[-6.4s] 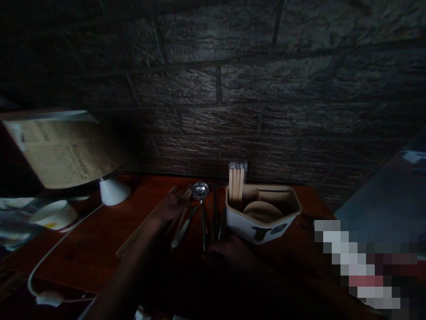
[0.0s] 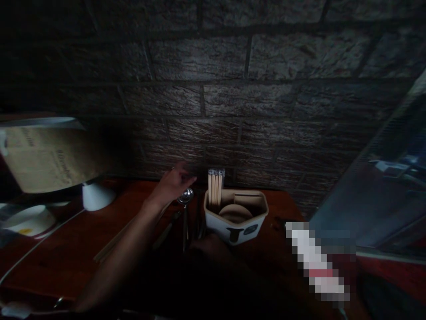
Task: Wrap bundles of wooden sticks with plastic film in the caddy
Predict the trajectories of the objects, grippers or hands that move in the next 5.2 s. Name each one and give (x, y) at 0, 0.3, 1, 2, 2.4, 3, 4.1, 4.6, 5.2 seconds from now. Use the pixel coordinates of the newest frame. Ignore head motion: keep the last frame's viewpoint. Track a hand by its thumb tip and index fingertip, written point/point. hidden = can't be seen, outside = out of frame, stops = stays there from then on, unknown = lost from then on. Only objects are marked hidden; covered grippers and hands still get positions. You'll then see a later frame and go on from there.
bundle of plastic-wrapped wooden chopsticks: (162, 212) (162, 212) hidden (189, 210) (190, 210) (190, 213) (186, 218) (178, 226) (253, 198)
left hand: (200, 173)/(191, 157) (175, 211)/(172, 197) unknown
right hand: (187, 256)/(190, 259) (185, 257)/(190, 262) (186, 252)/(191, 257) (188, 231)/(183, 239) (195, 226)/(189, 231) (194, 225)/(190, 241) (188, 233)/(183, 247) (173, 265)/(168, 264) (253, 173)/(238, 166)

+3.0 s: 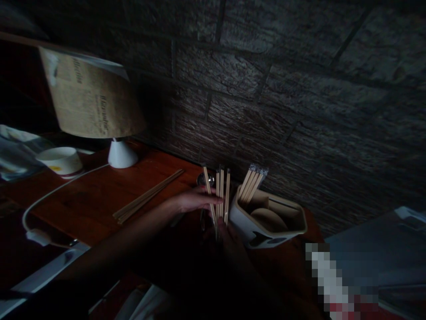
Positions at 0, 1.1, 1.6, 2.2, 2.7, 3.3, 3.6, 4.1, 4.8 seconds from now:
bundle of plastic-wrapped wooden chopsticks: (219, 203) (215, 207) (219, 217) (410, 235) (333, 206) (328, 203) (360, 198) (352, 198) (352, 191)
left hand: (223, 202)/(222, 199) (224, 201)/(226, 209) (232, 215)/(231, 224) (369, 219)/(360, 229) (317, 186)/(314, 195) (310, 184)/(327, 184) (312, 146)/(303, 162) (330, 178)/(321, 199) (331, 182)/(330, 198)
right hand: (220, 216)/(207, 229) (212, 223)/(200, 233) (204, 256)/(194, 250) (373, 193)/(333, 176) (332, 171)/(321, 177) (324, 161)/(317, 168) (341, 167)/(329, 167) (356, 164)/(342, 165) (344, 177)/(337, 176)

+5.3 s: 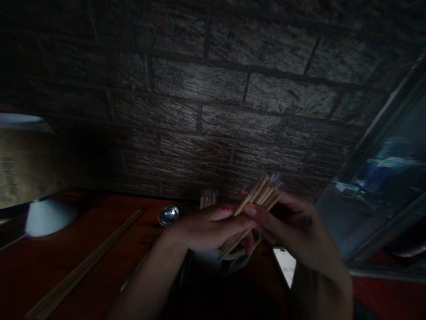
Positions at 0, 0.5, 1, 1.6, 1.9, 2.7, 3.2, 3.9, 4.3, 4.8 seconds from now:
bundle of plastic-wrapped wooden chopsticks: (250, 213) (267, 194) (261, 200) (247, 210) (243, 216) (240, 219) (240, 218) (241, 218) (241, 219) (244, 217)
left hand: (261, 216)/(254, 247) (261, 206)/(261, 215) (252, 201)/(255, 191) (248, 207)/(250, 210) (244, 213)/(240, 222) (237, 211)/(240, 207) (239, 209)/(241, 209) (240, 210)/(244, 203) (240, 209)/(243, 207) (242, 210)/(245, 206)
right hand: (248, 216)/(246, 205) (256, 200)/(257, 196) (260, 189)/(258, 186) (247, 204)/(240, 202) (244, 214)/(237, 215) (241, 209)/(237, 210) (241, 207)/(240, 209) (243, 206)/(239, 209) (243, 207)/(241, 209) (251, 200)/(248, 200)

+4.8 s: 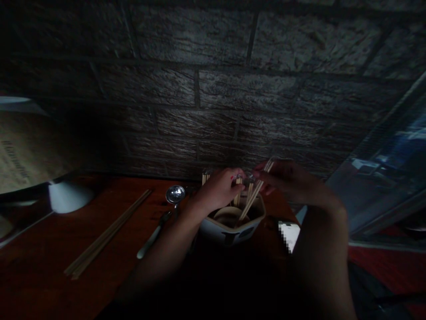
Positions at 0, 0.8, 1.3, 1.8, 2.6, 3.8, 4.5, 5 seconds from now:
right hand: (255, 175)/(252, 176) (262, 186)/(258, 178) (251, 193)/(246, 187) (249, 190)/(247, 185) (251, 194)/(249, 188) (244, 196)/(245, 191) (250, 196)/(248, 189) (249, 198)/(249, 190)

